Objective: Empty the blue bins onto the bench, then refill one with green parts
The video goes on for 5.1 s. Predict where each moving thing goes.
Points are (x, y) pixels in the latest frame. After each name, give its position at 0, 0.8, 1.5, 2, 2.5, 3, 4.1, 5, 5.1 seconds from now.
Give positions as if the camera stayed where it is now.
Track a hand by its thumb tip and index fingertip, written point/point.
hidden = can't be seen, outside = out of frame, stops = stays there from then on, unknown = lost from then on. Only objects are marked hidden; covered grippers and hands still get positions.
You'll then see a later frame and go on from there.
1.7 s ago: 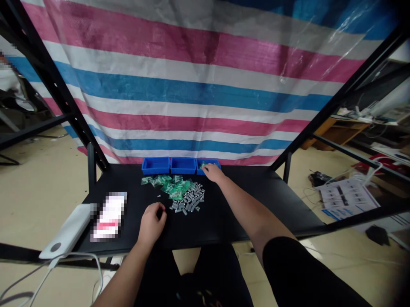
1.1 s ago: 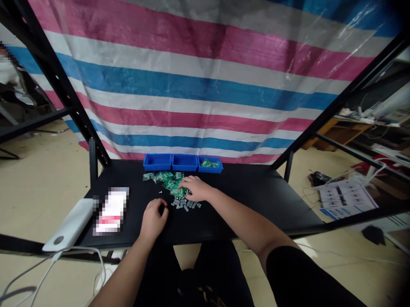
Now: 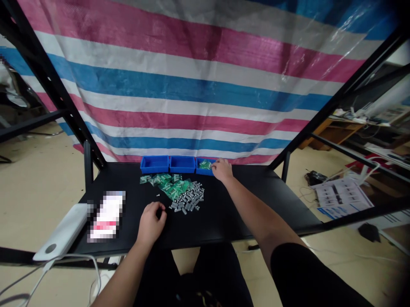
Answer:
small bunch of green circuit boards: (182, 187) (181, 187) (208, 166) hidden hidden hidden hidden hidden hidden
small bunch of green circuit boards: hidden hidden (189, 182) (189, 182) (188, 183) (206, 166) hidden hidden hidden
bunch of green circuit boards: hidden hidden (176, 178) (176, 178) (176, 178) (176, 178) (175, 179) (209, 159) (207, 164)
right hand: (213, 166)/(211, 166) (186, 189)/(178, 187) (209, 166)/(208, 166) (201, 171)/(202, 169) (189, 183)/(182, 181) (207, 166)/(206, 165) (178, 181)/(174, 179) (214, 163)/(211, 162) (215, 167)/(213, 167)

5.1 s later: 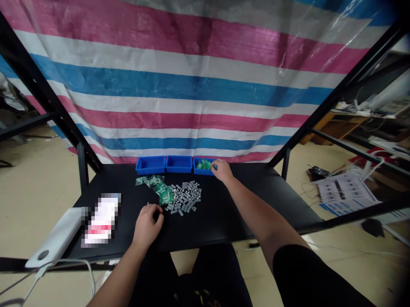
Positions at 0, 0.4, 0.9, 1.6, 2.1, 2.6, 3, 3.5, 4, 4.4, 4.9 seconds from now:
handful of bright green circuit boards: (165, 194) (165, 194) (165, 194) (158, 192) (188, 172) (201, 167) stops
bunch of pale green circuit boards: hidden hidden hidden (155, 180) (155, 180) (155, 180) (155, 180) (155, 180) (155, 181) (187, 174) (212, 164)
left hand: (161, 212)/(161, 213) (160, 213)/(161, 213) (160, 213)/(161, 213) (155, 211)/(153, 202) (159, 210)/(155, 198) (159, 211)/(158, 201) (160, 210)/(158, 201) (156, 183)/(153, 177) (151, 181)/(153, 180) (183, 176)/(183, 177) (172, 170)/(170, 162)
right hand: (213, 167)/(210, 166) (202, 171)/(200, 169) (199, 175)/(200, 171) (164, 199)/(158, 195) (191, 174)/(188, 172) (198, 168)/(197, 167) (197, 170)/(197, 165) (198, 172)/(198, 168) (199, 171)/(199, 166) (187, 182)/(184, 176) (214, 165)/(212, 160)

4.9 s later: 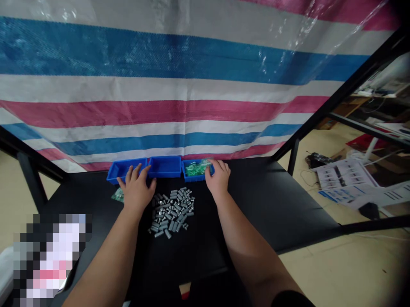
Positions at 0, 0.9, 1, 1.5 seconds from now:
left hand: (155, 178)/(152, 167) (154, 180)/(154, 174) (155, 180)/(154, 174) (152, 185)/(151, 175)
right hand: (208, 167)/(206, 161) (191, 173)/(194, 166) (191, 174)/(194, 166) (195, 173)/(198, 165)

